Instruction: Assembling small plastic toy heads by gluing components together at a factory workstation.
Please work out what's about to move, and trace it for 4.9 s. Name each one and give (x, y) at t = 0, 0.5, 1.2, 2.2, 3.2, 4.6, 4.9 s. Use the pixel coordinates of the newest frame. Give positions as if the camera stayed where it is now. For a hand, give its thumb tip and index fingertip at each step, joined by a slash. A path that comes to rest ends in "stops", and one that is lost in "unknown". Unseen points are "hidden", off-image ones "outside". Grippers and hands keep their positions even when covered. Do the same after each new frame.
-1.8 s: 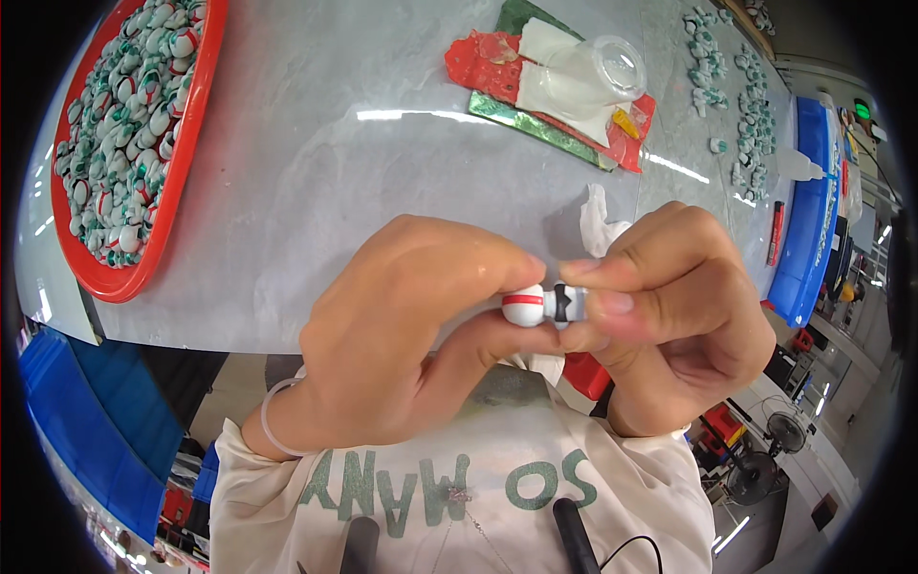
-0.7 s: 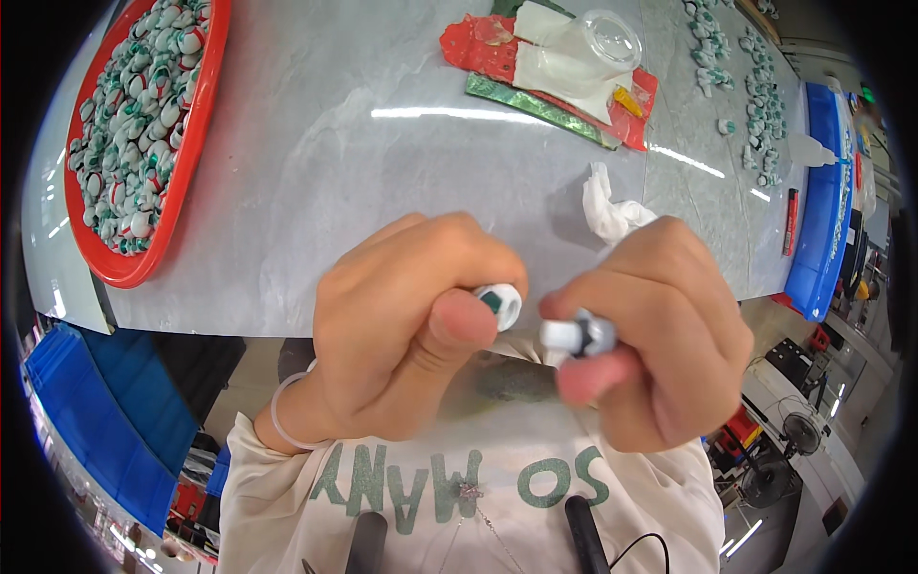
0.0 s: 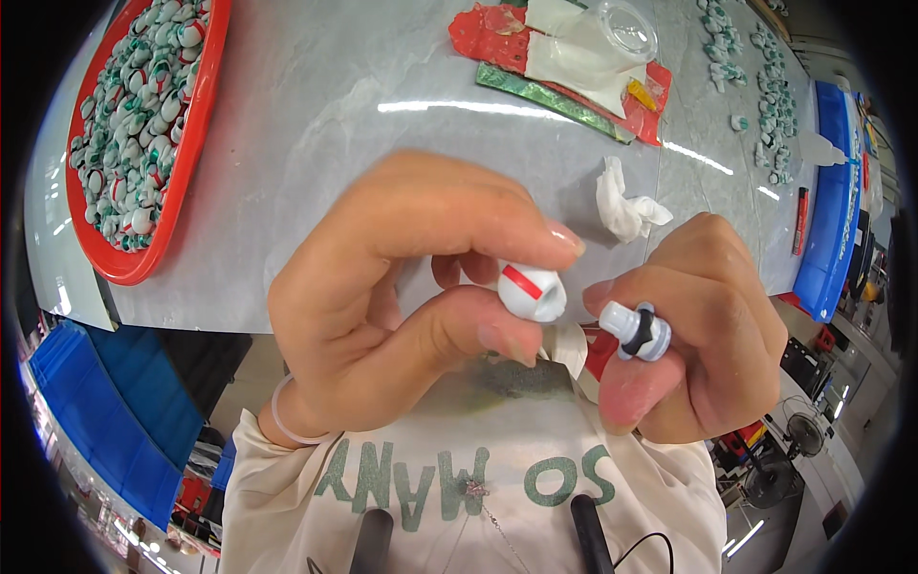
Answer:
white toy head with red stripe: (531, 291) (553, 288) (549, 306) (548, 329) (556, 292) (537, 330) (532, 323)
small white and black toy body: (638, 330) (625, 329) (594, 327) (576, 339) (587, 298) (569, 336) (558, 323)
left hand: (548, 347)/(512, 236) (564, 359)/(517, 229) (559, 381)/(521, 273) (546, 332)/(518, 313) (542, 310)/(533, 285) (534, 318)/(545, 302) (545, 325)/(537, 300)
right hand: (583, 387)/(630, 290) (548, 427)/(625, 286) (543, 380)/(619, 284) (544, 395)/(596, 303) (547, 388)/(588, 284) (575, 358)/(574, 335) (559, 345)/(553, 326)

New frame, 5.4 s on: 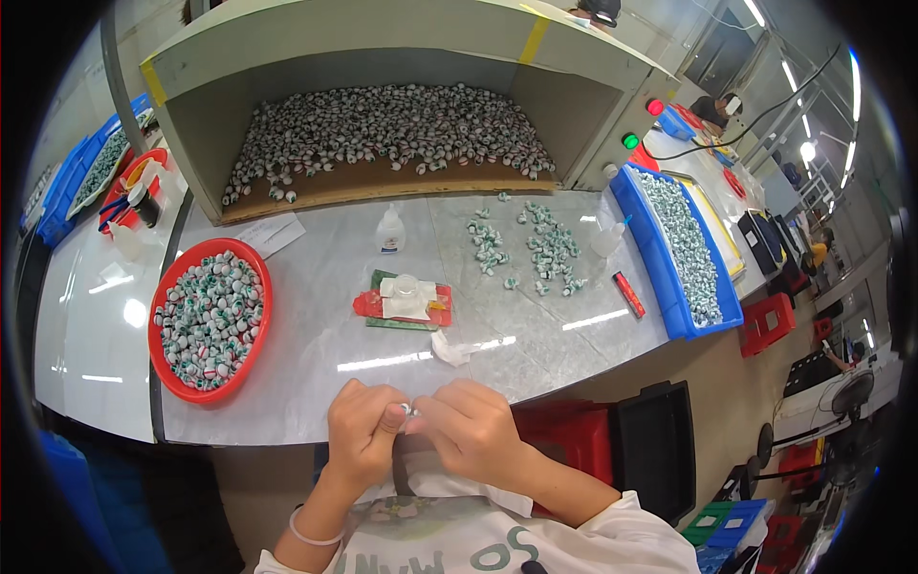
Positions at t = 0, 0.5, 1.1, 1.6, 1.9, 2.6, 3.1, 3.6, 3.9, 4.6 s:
white toy head with red stripe: (404, 409) (402, 412) (380, 380) (383, 383) (381, 383) (387, 385) (387, 384) (401, 380) (398, 386) (404, 391)
small white and black toy body: (415, 412) (413, 412) (468, 384) (469, 380) (473, 369) (469, 369) (462, 372) (473, 371) (447, 383) (421, 390)
left hand: (408, 406)/(402, 414) (393, 392)/(393, 421) (380, 379)/(383, 374) (389, 381)/(385, 372) (385, 384)/(382, 373) (394, 388)/(386, 374) (392, 386)/(384, 373) (402, 391)/(398, 368) (405, 396)/(393, 370) (416, 411)/(389, 377)
right hand: (415, 425)/(422, 408) (419, 415)/(429, 401) (466, 400)/(460, 368) (471, 392)/(478, 375) (477, 383)/(481, 366) (477, 383)/(472, 363) (474, 384)/(469, 367) (479, 383)/(477, 362) (455, 395)/(459, 371) (430, 403)/(430, 381)

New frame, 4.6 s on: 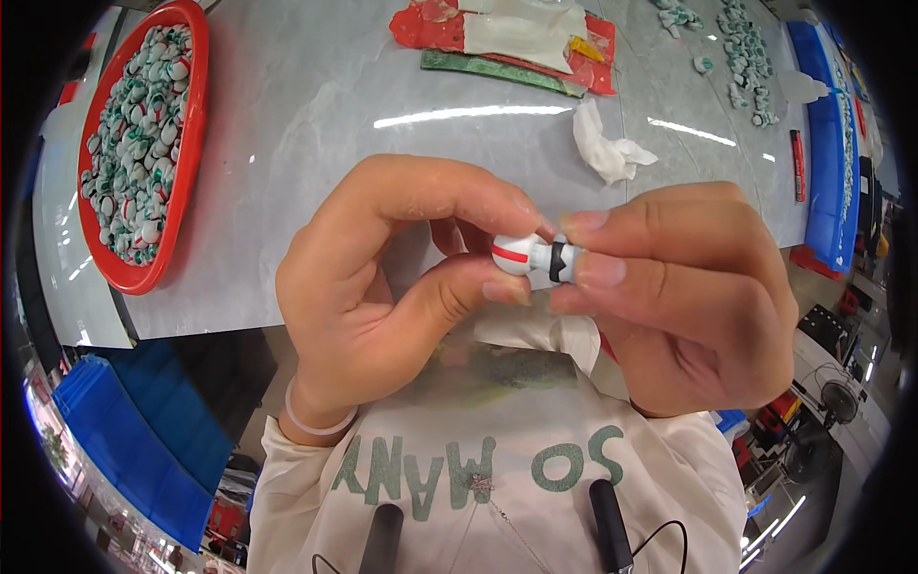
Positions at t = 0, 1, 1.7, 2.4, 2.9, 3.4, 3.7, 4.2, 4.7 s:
white toy head with red stripe: (515, 253) (520, 265) (520, 262) (540, 262) (519, 243) (501, 234) (513, 226) hidden hidden
small white and black toy body: (561, 263) (548, 266) (541, 259) (536, 296) (501, 273) (490, 269) (501, 262) hidden hidden
left hand: (541, 312)/(478, 209) (495, 247)/(493, 254) (474, 254)/(489, 250) (557, 354)/(539, 217) (528, 323)/(524, 206) (513, 304)/(513, 181) (514, 292)/(520, 178) (145, 159)/(128, 97) (136, 155)/(126, 122)
right hand: (563, 278)/(616, 275) (561, 269)/(590, 278) (552, 260)/(579, 270) (522, 378)/(614, 247) (540, 366)/(610, 252) (555, 310)/(604, 242) (559, 275)/(609, 232) (587, 248)/(619, 239) (566, 222)/(602, 226)

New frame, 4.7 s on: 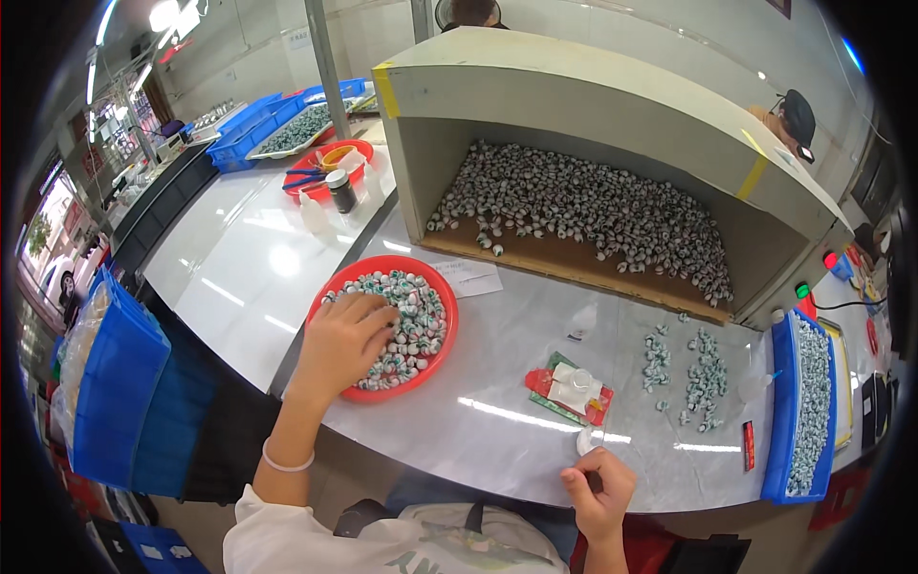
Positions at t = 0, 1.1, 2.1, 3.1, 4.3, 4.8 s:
white toy head with red stripe: hidden hidden (519, 433) (525, 465) (539, 450) (536, 444)
small white and black toy body: hidden hidden hidden (606, 372) (611, 416) (564, 451)
left hand: (388, 332)/(394, 312) (478, 251)/(485, 242) (517, 439)/(523, 419) (526, 478)/(534, 460) (535, 467)/(537, 440) (538, 461)/(535, 431)
right hand: (563, 470)/(581, 478) (556, 474)/(577, 480) (677, 394)/(681, 379) (617, 380)/(614, 359) (617, 423)/(622, 407) (560, 466)/(578, 450)

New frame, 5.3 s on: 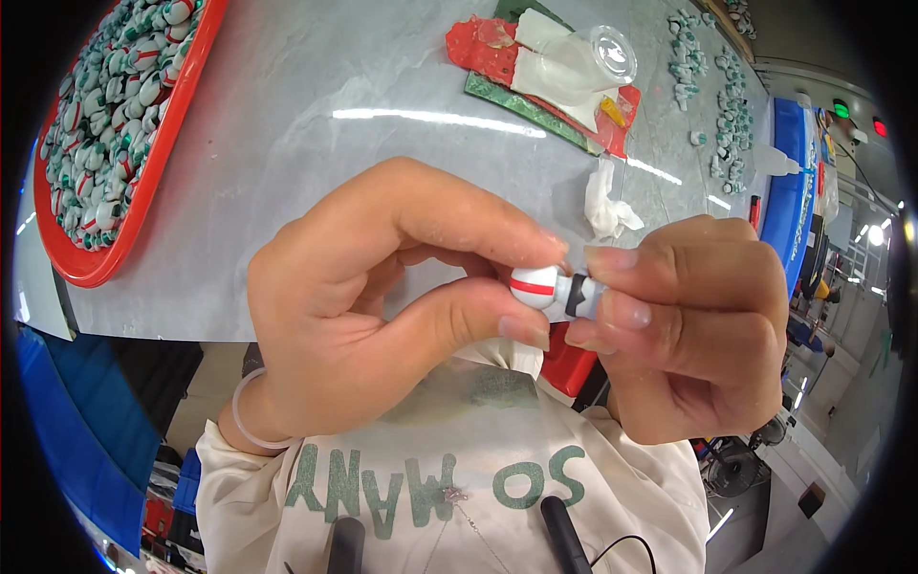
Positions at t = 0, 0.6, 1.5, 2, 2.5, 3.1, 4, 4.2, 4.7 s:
white toy head with red stripe: (535, 286) (542, 283) (569, 290) (557, 275) (572, 270) (574, 255) (556, 253) stops
small white and black toy body: (579, 296) (572, 281) (552, 322) (539, 303) (554, 298) (553, 285) (548, 280) (546, 283) (555, 282)
left hand: (554, 353)/(515, 235) (529, 302)/(523, 257) (583, 419)/(571, 247) (575, 380)/(565, 238) (563, 353)/(591, 228) (611, 350)/(571, 188) (563, 356)/(556, 214) (561, 367)/(555, 210) (571, 353)/(560, 218)
right hand: (566, 306)/(630, 315) (560, 288)/(612, 298) (711, 168)/(730, 141) (702, 157)/(706, 127) (729, 168)/(733, 153) (730, 170)/(739, 154) (584, 292)/(616, 253) (563, 299)/(596, 254) (573, 291)/(605, 243)

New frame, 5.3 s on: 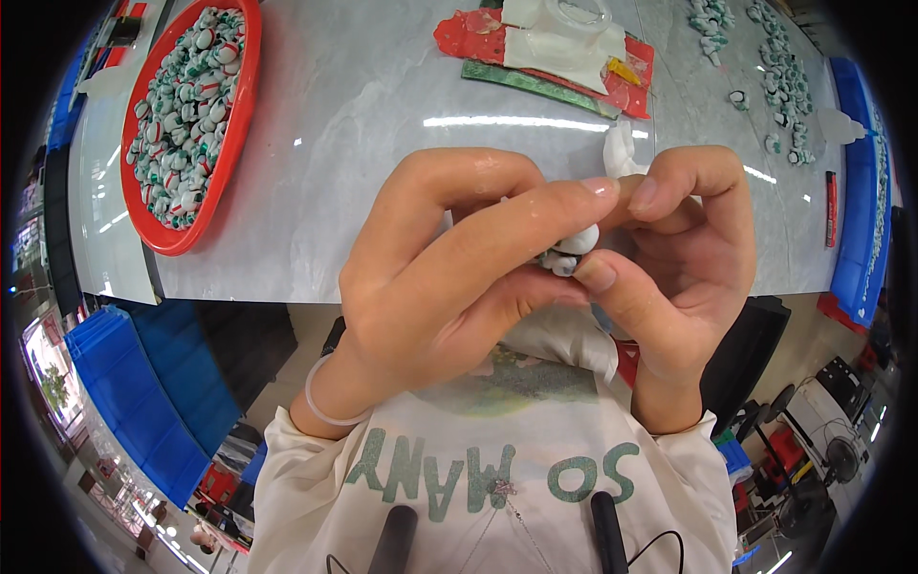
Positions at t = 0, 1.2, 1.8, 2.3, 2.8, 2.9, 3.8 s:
white toy head with red stripe: (578, 238) (585, 212) (602, 218) (596, 211) (625, 207) (626, 208) (585, 211)
small white and black toy body: (561, 261) (572, 235) (579, 235) (574, 225) (600, 215) (602, 217) (574, 246)
assembled toy figure with red-striped head: hidden hidden hidden (173, 125) (556, 221) (556, 223) (542, 226)
left hand: (590, 305)/(579, 187) (532, 236)/(565, 160) (166, 141)/(164, 116) (186, 138)/(175, 108) (548, 282)/(529, 184) (550, 276)/(524, 183) (565, 330)/(489, 218)
right hand: (586, 278)/(655, 192) (588, 276)/(643, 173) (595, 249)/(614, 195) (594, 239)/(605, 179) (595, 259)/(616, 173) (597, 252)/(624, 170) (594, 276)/(603, 186)

